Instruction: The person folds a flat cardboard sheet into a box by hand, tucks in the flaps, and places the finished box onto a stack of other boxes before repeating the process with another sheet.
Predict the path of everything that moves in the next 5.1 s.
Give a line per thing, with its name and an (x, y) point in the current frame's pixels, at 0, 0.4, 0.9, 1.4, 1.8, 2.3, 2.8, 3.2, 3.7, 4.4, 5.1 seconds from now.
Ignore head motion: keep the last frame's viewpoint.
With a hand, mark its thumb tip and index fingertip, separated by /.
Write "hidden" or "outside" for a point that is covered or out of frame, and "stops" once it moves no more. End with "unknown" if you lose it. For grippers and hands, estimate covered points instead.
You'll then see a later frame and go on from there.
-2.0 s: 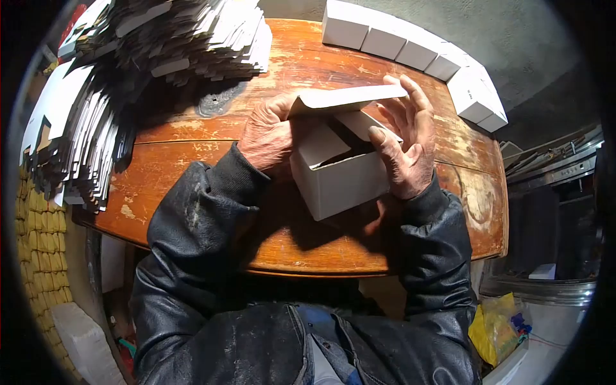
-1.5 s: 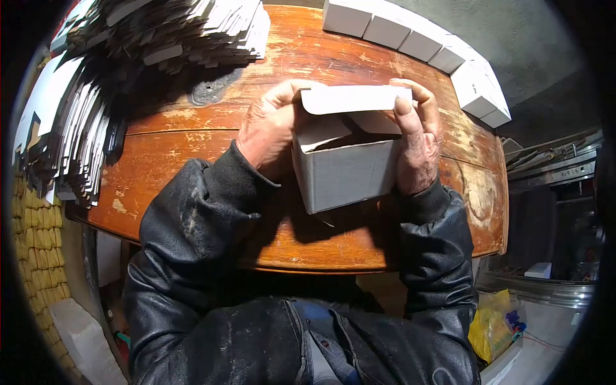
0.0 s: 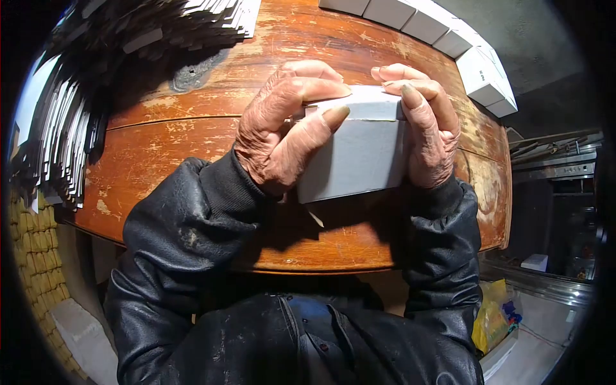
white cardboard box: (352, 144) (346, 142) (345, 131) (338, 133) (340, 154) (349, 152) (358, 161) (357, 155) (353, 151) (355, 144) (350, 156)
left hand: (341, 121)/(345, 94) (324, 107)/(343, 98) (321, 79)/(325, 74) (306, 57)/(312, 73) (291, 51)/(306, 68) (281, 45)/(289, 62) (366, 225)/(348, 68) (346, 164)/(349, 85) (329, 131)/(335, 53) (345, 151)/(330, 49) (312, 135)/(340, 80)
right hand: (405, 93)/(392, 89) (389, 105)/(380, 97) (404, 84)/(383, 75) (397, 78)/(366, 80) (403, 68)/(352, 85) (410, 73)/(393, 92) (465, 191)/(424, 76) (412, 169)/(421, 108) (394, 140)/(400, 111) (410, 124)/(395, 78) (384, 120)/(392, 72)

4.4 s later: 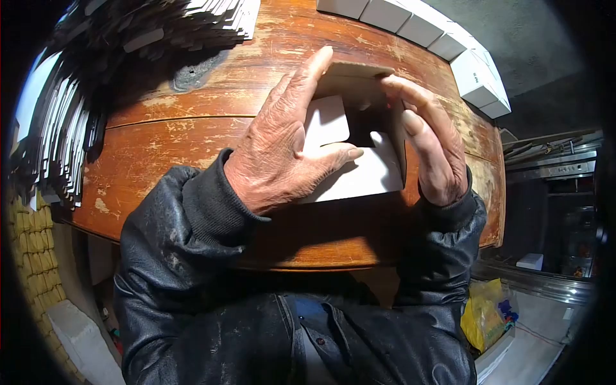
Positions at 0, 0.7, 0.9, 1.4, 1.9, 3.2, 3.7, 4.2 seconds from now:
white cardboard box: (352, 142) (345, 155) (343, 162) (337, 155) (337, 157) (447, 178) (455, 183) (513, 117)
left hand: (342, 149)/(329, 53) (311, 135)/(337, 82) (298, 129)/(350, 105) (312, 129)/(343, 108) (339, 154)/(355, 114) (325, 114)/(339, 89) (324, 114)/(343, 91) (301, 67)/(303, 63)
right hand: (404, 124)/(390, 81) (379, 121)/(388, 75) (383, 132)/(371, 114) (359, 159)/(358, 119) (360, 153)/(363, 124) (391, 225)/(384, 131) (386, 213)/(380, 133) (439, 149)/(458, 90)

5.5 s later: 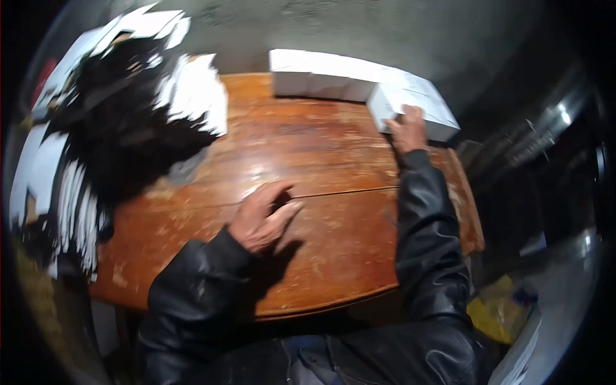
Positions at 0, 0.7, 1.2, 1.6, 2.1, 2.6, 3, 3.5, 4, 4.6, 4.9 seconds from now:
white cardboard box: hidden hidden hidden hidden (110, 32) (187, 98) (243, 210) (253, 209) (271, 211) (345, 186) (345, 203)
flat white cardboard sheet: hidden hidden hidden hidden (85, 51) (163, 117) (241, 220) (252, 218) (255, 226) (260, 243) (260, 243)
left hand: (297, 208)/(293, 187) (286, 195)/(285, 174) (217, 182)/(213, 168) (226, 201)/(225, 187) (229, 195)/(224, 177) (91, 167)/(151, 128) (199, 179)/(207, 171) (207, 172)/(214, 167) (233, 181)/(212, 156) (339, 212)/(258, 118) (339, 271)/(276, 129)
right hand: (389, 121)/(404, 106) (288, 159)/(291, 144) (149, 43)/(164, 12) (162, 40)/(151, 21) (174, 22)/(171, 12) (292, 138)/(270, 109) (325, 220)/(306, 209) (311, 198)/(312, 179) (312, 182)/(315, 151) (414, 203)/(429, 136) (374, 233)/(407, 165)

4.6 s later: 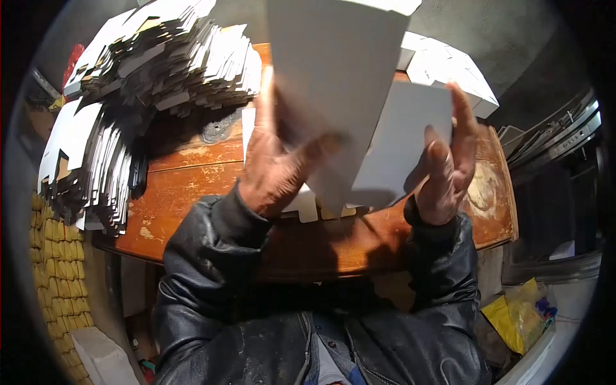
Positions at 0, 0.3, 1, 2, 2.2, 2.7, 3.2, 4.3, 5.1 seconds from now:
white cardboard box: (366, 125) (366, 144) (331, 161) (323, 160) (334, 165) (342, 181) (345, 184) (329, 190) (333, 190)
left hand: (352, 141)/(283, 66) (354, 217)/(301, 77) (294, 193)/(310, 176) (300, 131)/(305, 119) (305, 136)/(314, 116) (314, 160)/(317, 137) (305, 149)/(316, 132) (301, 151)/(324, 148) (319, 159)/(322, 152)
right hand: (440, 148)/(457, 85) (397, 181)/(433, 110) (397, 176)/(417, 102) (365, 173)/(365, 153) (369, 153)/(385, 114) (406, 184)/(372, 113) (417, 135)/(383, 120) (364, 147)/(361, 141) (355, 164)/(350, 161)

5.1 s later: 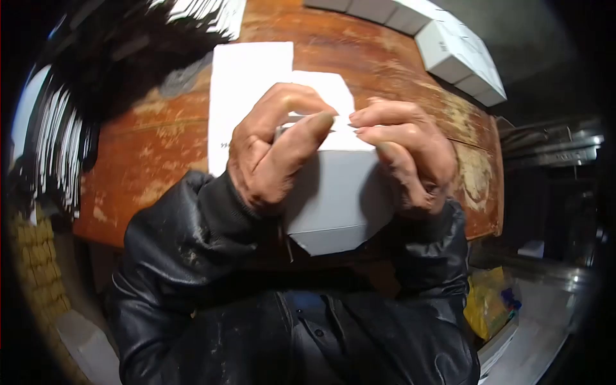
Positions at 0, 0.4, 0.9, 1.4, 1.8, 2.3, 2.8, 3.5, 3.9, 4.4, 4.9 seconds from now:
white cardboard box: (339, 178) (356, 165) (339, 151) (344, 145) (347, 152) (341, 154) (339, 154) (344, 150) (343, 145) stops
left hand: (324, 131)/(327, 119) (314, 110)/(310, 74) (252, 53)/(278, 50) (267, 45)/(302, 59) (330, 104)/(324, 55) (310, 96)/(322, 86) (299, 97)/(319, 76) (343, 129)/(345, 90) (315, 125)/(331, 87) (295, 95)/(321, 76) (316, 125)/(336, 87)
right hand: (376, 144)/(367, 137) (443, 105)/(415, 81) (449, 142)/(389, 74) (417, 97)/(377, 101) (439, 133)/(413, 83) (390, 145)/(406, 79) (395, 144)/(401, 123) (388, 138)/(394, 89) (455, 157)/(411, 119) (396, 156)/(409, 118) (372, 151)/(409, 91)

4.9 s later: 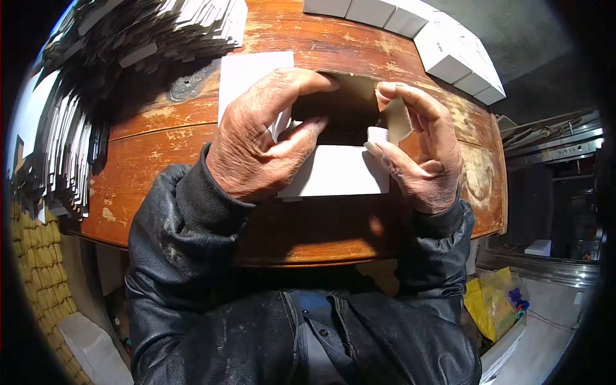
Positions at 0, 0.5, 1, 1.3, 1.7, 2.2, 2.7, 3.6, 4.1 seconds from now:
white cardboard box: (337, 140) (336, 146) (337, 156) (334, 154) (327, 163) (329, 157) (331, 157) stops
left hand: (313, 124)/(330, 87) (325, 138)/(353, 101) (321, 145)/(346, 120) (305, 116)/(320, 76) (294, 123)/(327, 112) (320, 127)/(328, 111) (332, 156)/(335, 116) (328, 145)/(336, 112) (324, 131)/(324, 89)
right hand: (368, 148)/(400, 88) (364, 144)/(372, 113) (359, 149)/(380, 96) (362, 146)/(380, 97) (372, 158)/(358, 126) (349, 165)/(353, 136) (352, 162)/(353, 135) (359, 161)/(356, 113) (350, 144)/(350, 113)

